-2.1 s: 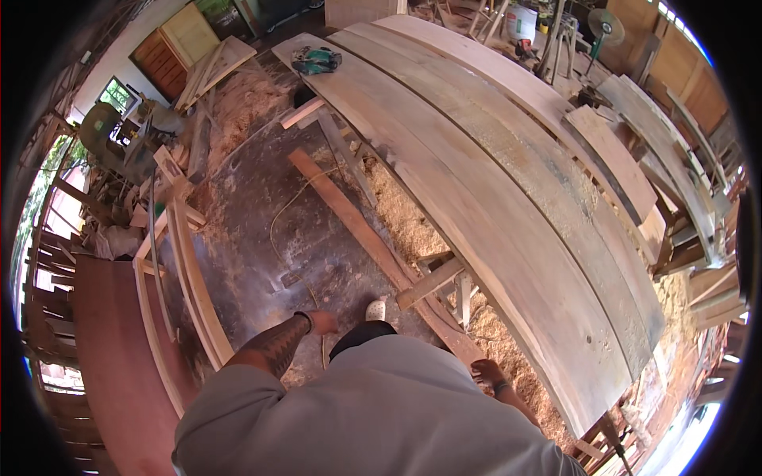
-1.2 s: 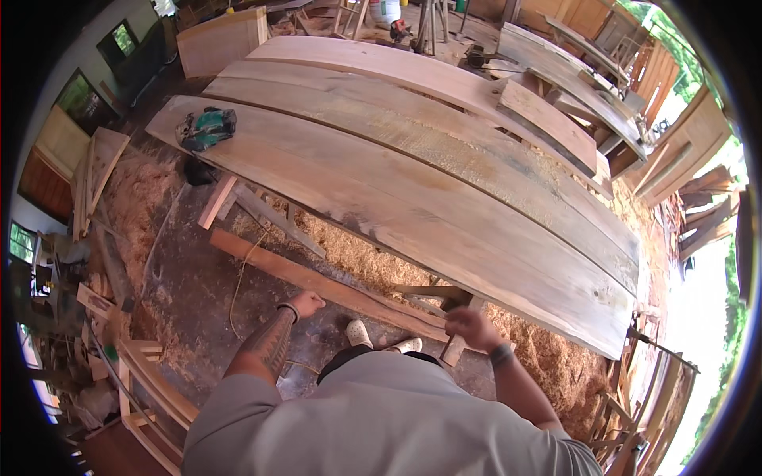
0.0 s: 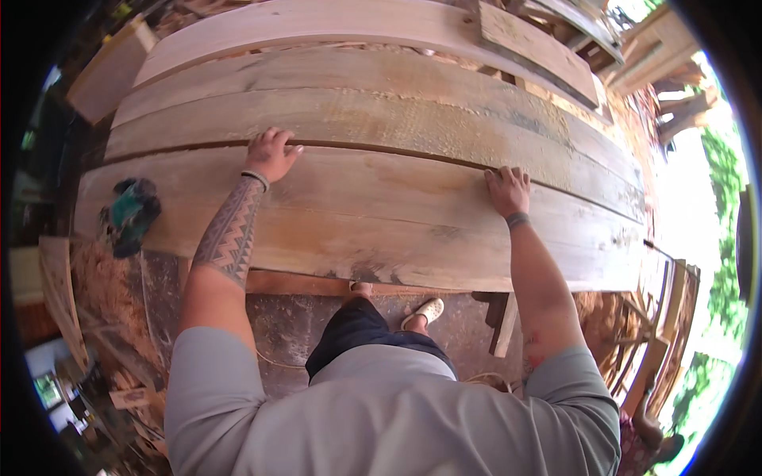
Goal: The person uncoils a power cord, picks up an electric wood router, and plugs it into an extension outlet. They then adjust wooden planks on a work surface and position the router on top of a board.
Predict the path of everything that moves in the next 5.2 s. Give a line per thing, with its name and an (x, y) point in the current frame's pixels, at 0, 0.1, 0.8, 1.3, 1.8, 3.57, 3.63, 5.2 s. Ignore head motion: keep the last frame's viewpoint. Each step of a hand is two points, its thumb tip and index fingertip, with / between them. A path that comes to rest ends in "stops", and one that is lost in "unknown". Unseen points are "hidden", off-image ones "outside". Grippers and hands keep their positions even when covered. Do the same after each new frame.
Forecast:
wide pale wooden plank: (381, 217) (384, 223) (406, 205) (408, 207) (363, 245) (392, 270) (389, 266) (465, 196)
left hand: (299, 149)/(290, 134) (302, 147)/(293, 134) (287, 142)/(278, 143) (295, 137)/(283, 141) (311, 162)/(298, 163) (285, 172)/(275, 173) (284, 171)/(273, 171) (246, 122)/(245, 107)
right hand: (487, 178)/(497, 178) (492, 178)/(502, 179) (479, 171)/(494, 170) (484, 174)/(503, 172) (499, 205)/(504, 200) (476, 216)/(486, 228) (475, 215)/(485, 227) (489, 194)/(493, 185)

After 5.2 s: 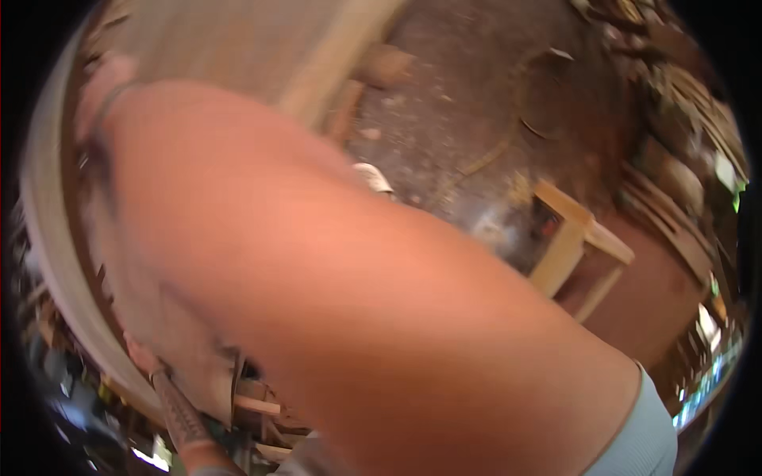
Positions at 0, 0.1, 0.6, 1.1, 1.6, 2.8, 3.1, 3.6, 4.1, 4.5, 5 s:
wide pale wooden plank: (214, 48) (157, 52) (147, 288) (181, 341) hidden (183, 358) (207, 436) (207, 435) (204, 408) (191, 419) (203, 417)
green electric wood router: (207, 446) (207, 446) (207, 446) (207, 446) (207, 446) (207, 446) (207, 446) (214, 442) (209, 436) (224, 456) (278, 474)
left hand: (119, 365)/(112, 360) (120, 356)/(117, 350) (133, 375)/(129, 371) (238, 309)/(195, 310) (341, 363)/(343, 358) (244, 443)/(247, 440) (202, 428)/(204, 424) (200, 423)/(199, 413) stops
right hand: (58, 166)/(61, 144) (66, 169)/(67, 139) (83, 167)/(93, 142) (180, 210)/(137, 191) unknown

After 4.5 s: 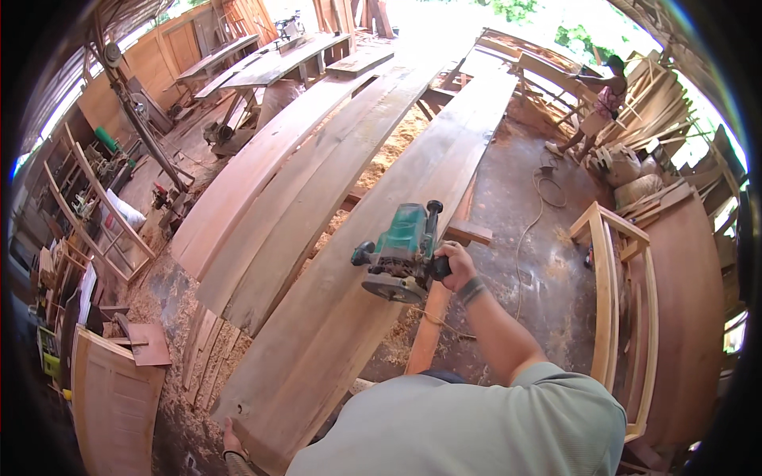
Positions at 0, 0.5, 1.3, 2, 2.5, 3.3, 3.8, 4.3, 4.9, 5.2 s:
wide pale wooden plank: (363, 238) (382, 242) (402, 264) (387, 323) (373, 397) (357, 436) stops
green electric wood router: (401, 251) (478, 311) (484, 386) (486, 391) (474, 394) (449, 452) (441, 471) outside outside outside
left hand: (225, 419)/(231, 423) (221, 421)/(229, 418) (254, 453)/(261, 451) (292, 461)/(294, 468) (295, 448)/(309, 451) outside (430, 460)/(438, 458) (452, 458)/(459, 453) (433, 475)/(439, 468) (431, 475)/(436, 468)
right hand: (435, 251)/(440, 247) (493, 329)/(494, 310) (497, 402)/(494, 388) (506, 392)/(499, 384) (495, 394)/(492, 384) (478, 429)/(470, 424) (479, 451)/(468, 452) (485, 474)/(477, 474) outside outside

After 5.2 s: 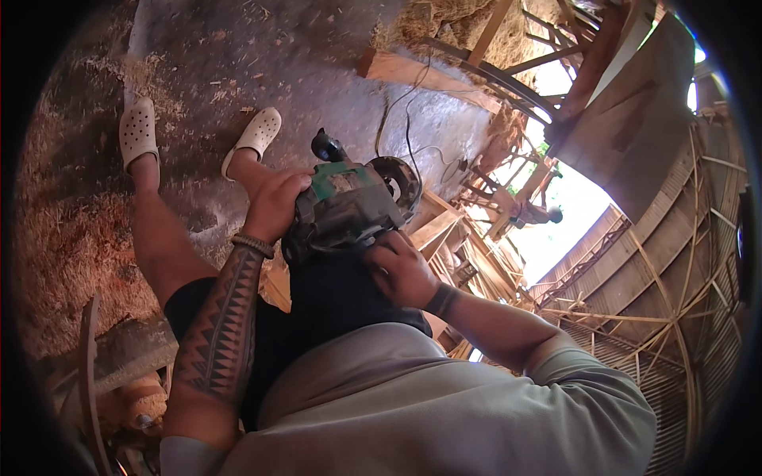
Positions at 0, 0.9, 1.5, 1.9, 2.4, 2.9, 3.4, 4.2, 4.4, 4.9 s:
green electric wood router: (348, 208) (401, 282) (544, 270) (613, 219) (594, 160) (595, 139) (576, 140) (585, 152) (570, 181) (535, 227)
left hand: (300, 179)/(310, 176) (337, 190)/(341, 207) (544, 212)/(544, 199) (648, 200)/(644, 184) (620, 129)/(621, 119) (611, 107)/(612, 101) (609, 115)/(610, 109) (612, 121)/(612, 116) (607, 154)/(609, 148) (569, 215)/(574, 211)
right hand: (381, 271)/(369, 258) (458, 354)/(465, 345) (530, 316)/(549, 308) (589, 237)/(595, 229) (579, 185)/(579, 180) (577, 175)/(575, 167) (522, 175)/(514, 169) (565, 183)/(560, 176) (548, 200)/(546, 196) (513, 231)/(511, 226)

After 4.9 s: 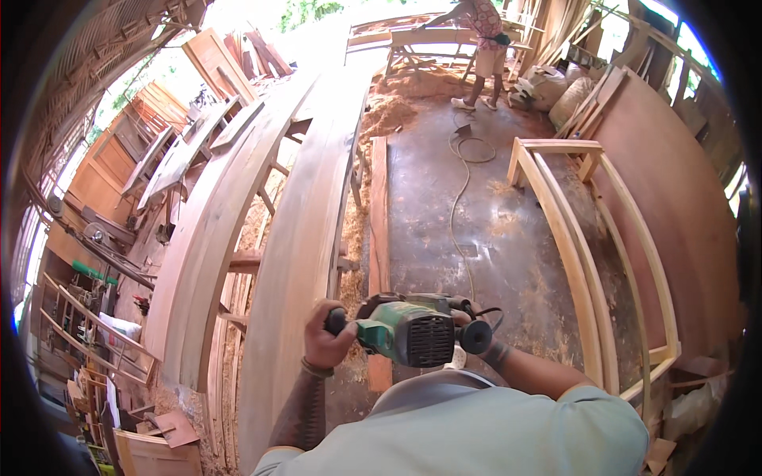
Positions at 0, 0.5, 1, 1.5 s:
green electric wood router: (411, 332) (435, 259) (423, 186) (416, 144)
left hand: (352, 326)/(343, 316) (391, 249)/(380, 238) (385, 174)/(379, 170) (385, 136)/(378, 136)
right hand: (444, 320)/(444, 309) (468, 256)/(468, 248) (454, 186)/(455, 182) (438, 146)/(438, 141)

